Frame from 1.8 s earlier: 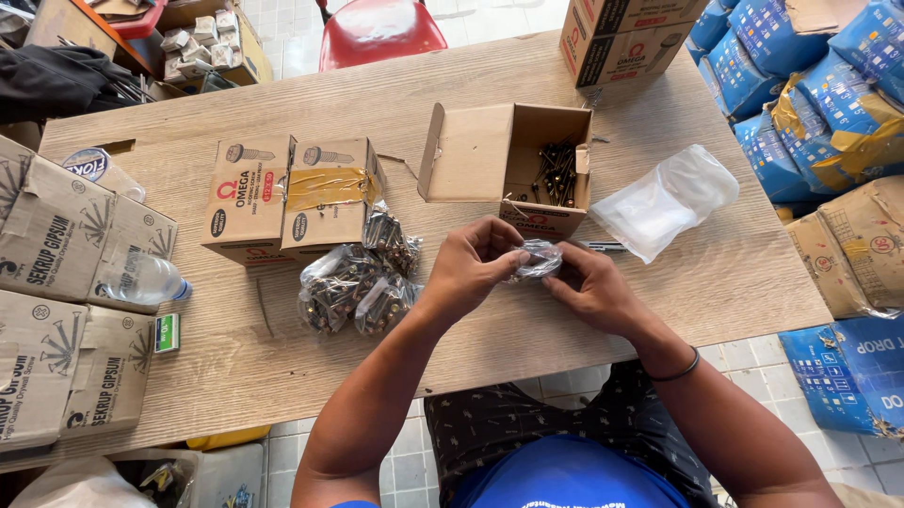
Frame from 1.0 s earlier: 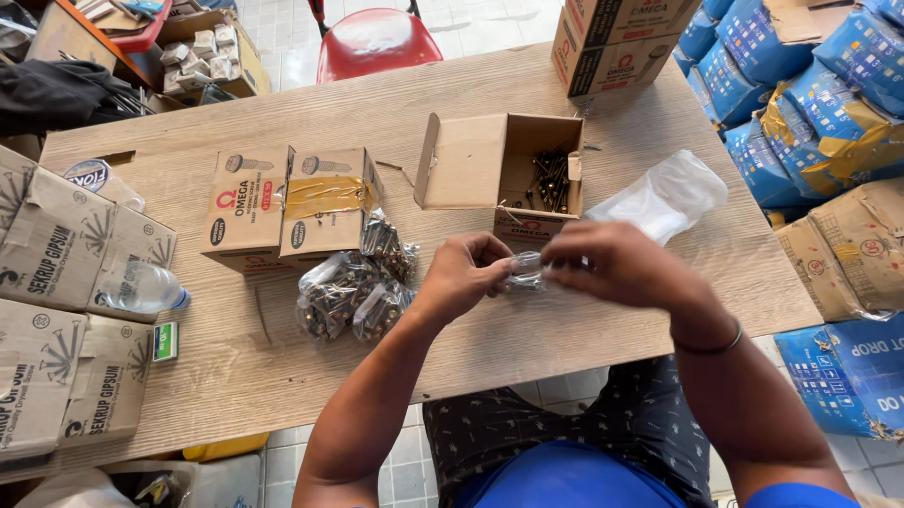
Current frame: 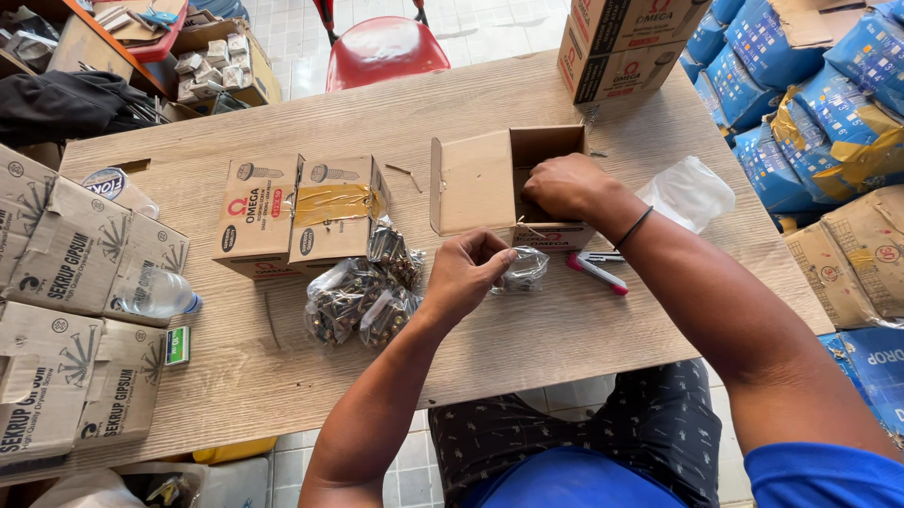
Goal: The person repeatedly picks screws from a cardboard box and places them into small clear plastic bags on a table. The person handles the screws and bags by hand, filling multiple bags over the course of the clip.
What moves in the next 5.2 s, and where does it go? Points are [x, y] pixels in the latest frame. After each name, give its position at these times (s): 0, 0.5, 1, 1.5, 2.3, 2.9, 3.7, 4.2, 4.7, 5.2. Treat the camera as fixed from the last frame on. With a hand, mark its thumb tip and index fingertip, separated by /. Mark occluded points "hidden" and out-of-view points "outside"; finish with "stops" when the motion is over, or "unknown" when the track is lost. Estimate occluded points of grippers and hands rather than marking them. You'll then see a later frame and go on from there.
small clear plastic bag: [523, 270] [523, 270] [525, 270] [524, 269] [524, 269] [526, 271] [513, 281] [506, 283] [509, 285] [507, 278]
handful of screws: hidden hidden hidden hidden hidden [543, 184] [512, 265] hidden hidden hidden
right hand: [542, 191]/[540, 204] [544, 170]/[542, 178] [543, 177]/[530, 175] [550, 175]/[542, 178] [533, 179]/[539, 180] [552, 189]/[548, 185] [538, 264]/[539, 272] [523, 269]/[529, 279] [525, 273]/[527, 280] [519, 315]/[512, 280]

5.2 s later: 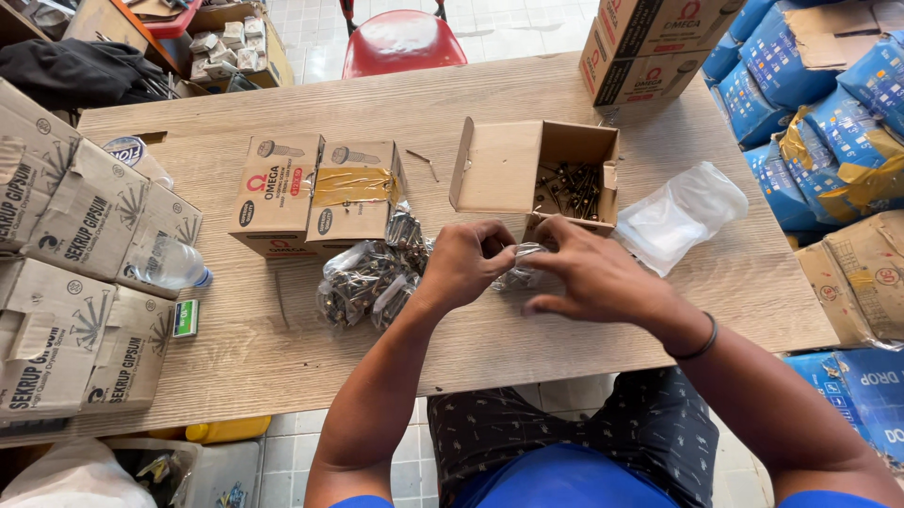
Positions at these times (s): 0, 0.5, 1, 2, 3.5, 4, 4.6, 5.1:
handful of screws: hidden hidden hidden hidden [551, 174] [570, 176] [522, 242] [509, 257]
right hand: [531, 307]/[526, 273] [527, 286]/[534, 281] [531, 285]/[528, 265] [567, 231]/[556, 214] [554, 181]/[544, 165] [573, 190]/[552, 162] [523, 250]/[507, 223] [529, 263]/[527, 264]

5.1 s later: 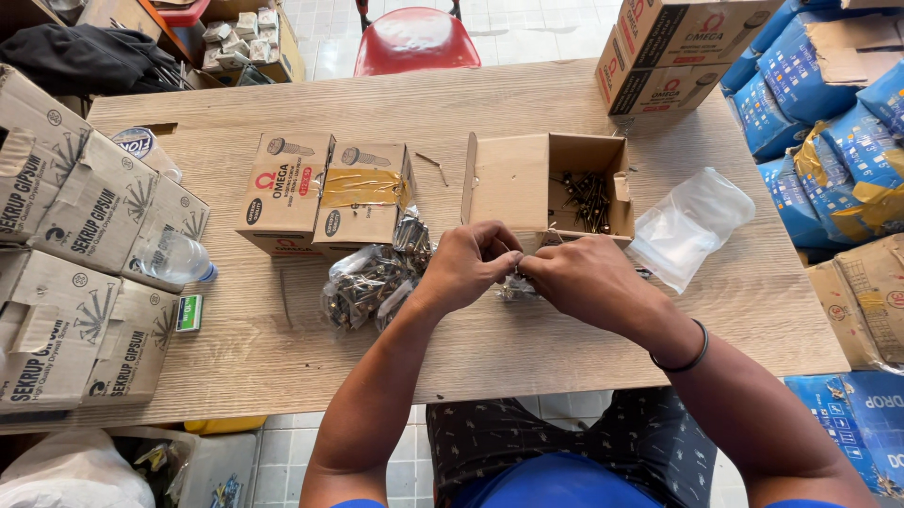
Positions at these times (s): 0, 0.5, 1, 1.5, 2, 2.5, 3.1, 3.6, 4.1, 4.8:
right hand: [537, 274]/[536, 275] [531, 275]/[537, 270] [527, 267]/[522, 272] [527, 269]/[527, 272] [523, 267]/[526, 273] [536, 269]/[531, 276] [536, 267]/[537, 270] [562, 207]/[553, 203] [568, 232]/[561, 219] [583, 190]/[570, 184]

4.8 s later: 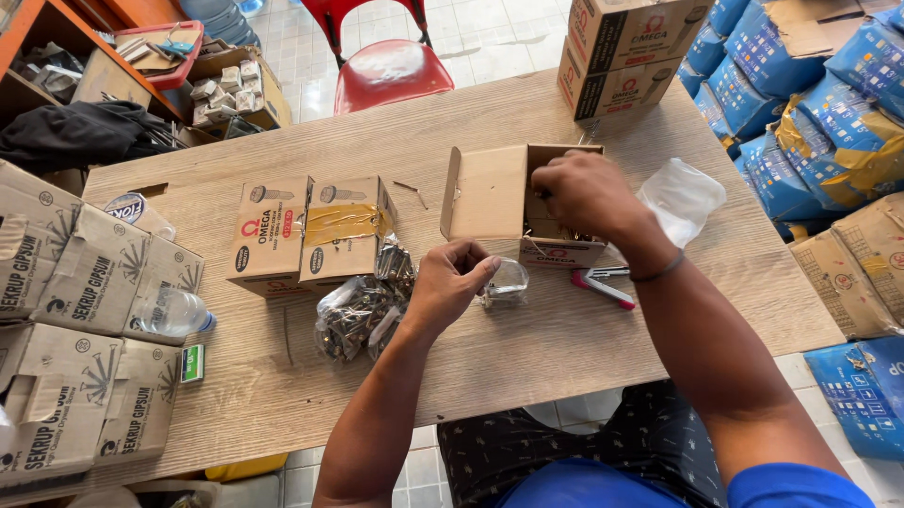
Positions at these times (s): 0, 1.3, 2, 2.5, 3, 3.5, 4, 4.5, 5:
handful of screws: [544, 193] [505, 278] hidden hidden hidden hidden hidden hidden hidden
left hand: [498, 260]/[495, 268] [495, 268]/[499, 260] [484, 271]/[489, 256] [486, 272]/[485, 257] [488, 273]/[488, 257] [491, 265]/[492, 260] [494, 258]/[491, 262] [484, 250]/[483, 253] [486, 251]/[486, 252]
right hand: [554, 198]/[541, 194] [521, 281]/[505, 259] [505, 273]/[503, 270] [514, 264]/[514, 264] [512, 269]/[506, 267] [536, 229]/[529, 223] [560, 186]/[563, 195] [552, 180]/[552, 196] [552, 178]/[543, 193]

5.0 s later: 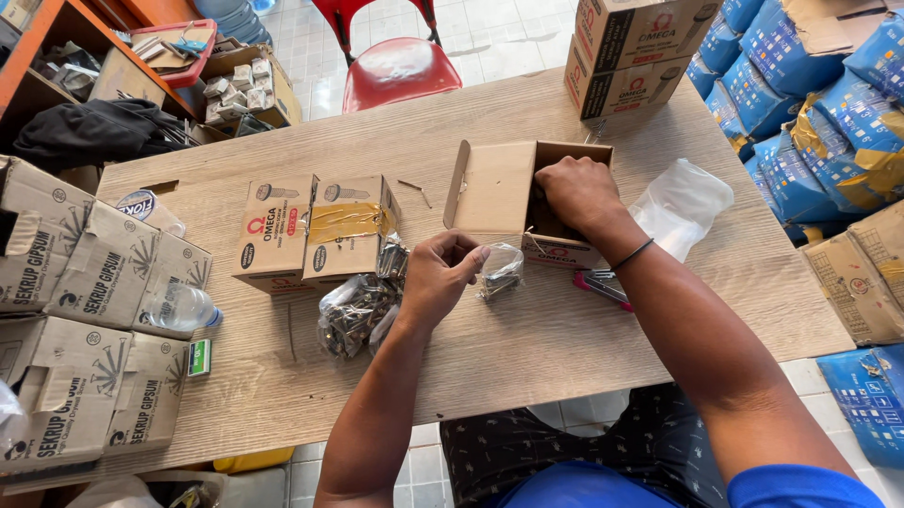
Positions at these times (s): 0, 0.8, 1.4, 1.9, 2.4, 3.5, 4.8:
right hand: [556, 177]/[547, 192] [565, 182]/[568, 198] [506, 265]/[500, 261] [499, 275]/[504, 282] [516, 268]/[506, 275] [554, 191]/[553, 185] [558, 206]/[555, 208]

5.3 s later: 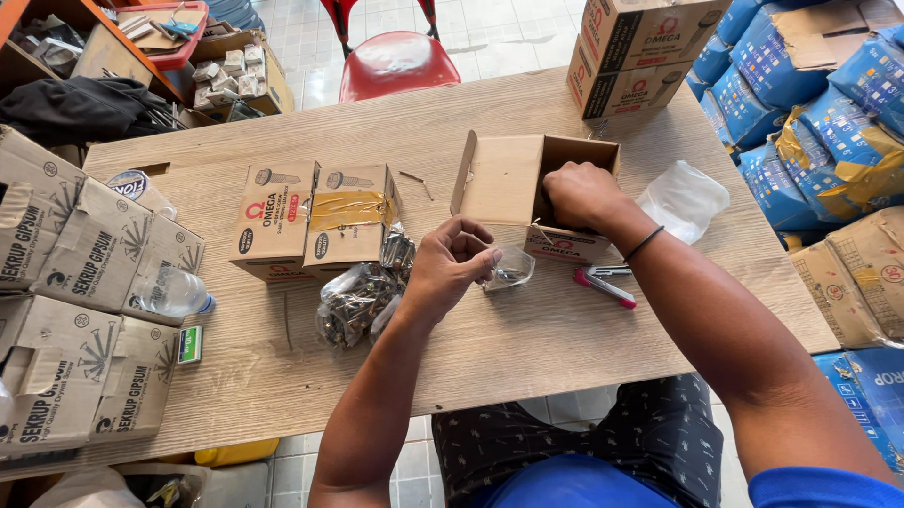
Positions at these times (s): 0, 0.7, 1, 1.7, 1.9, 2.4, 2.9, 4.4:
handful of screws: hidden hidden hidden [560, 182] [536, 219] [503, 261] [500, 263] hidden
right hand: [564, 202]/[558, 201] [553, 183]/[548, 181] [555, 174]/[551, 186] [567, 182]/[565, 182] [540, 229]/[532, 219] [512, 267]/[522, 267] [520, 262]/[525, 262] [532, 246]/[545, 236]

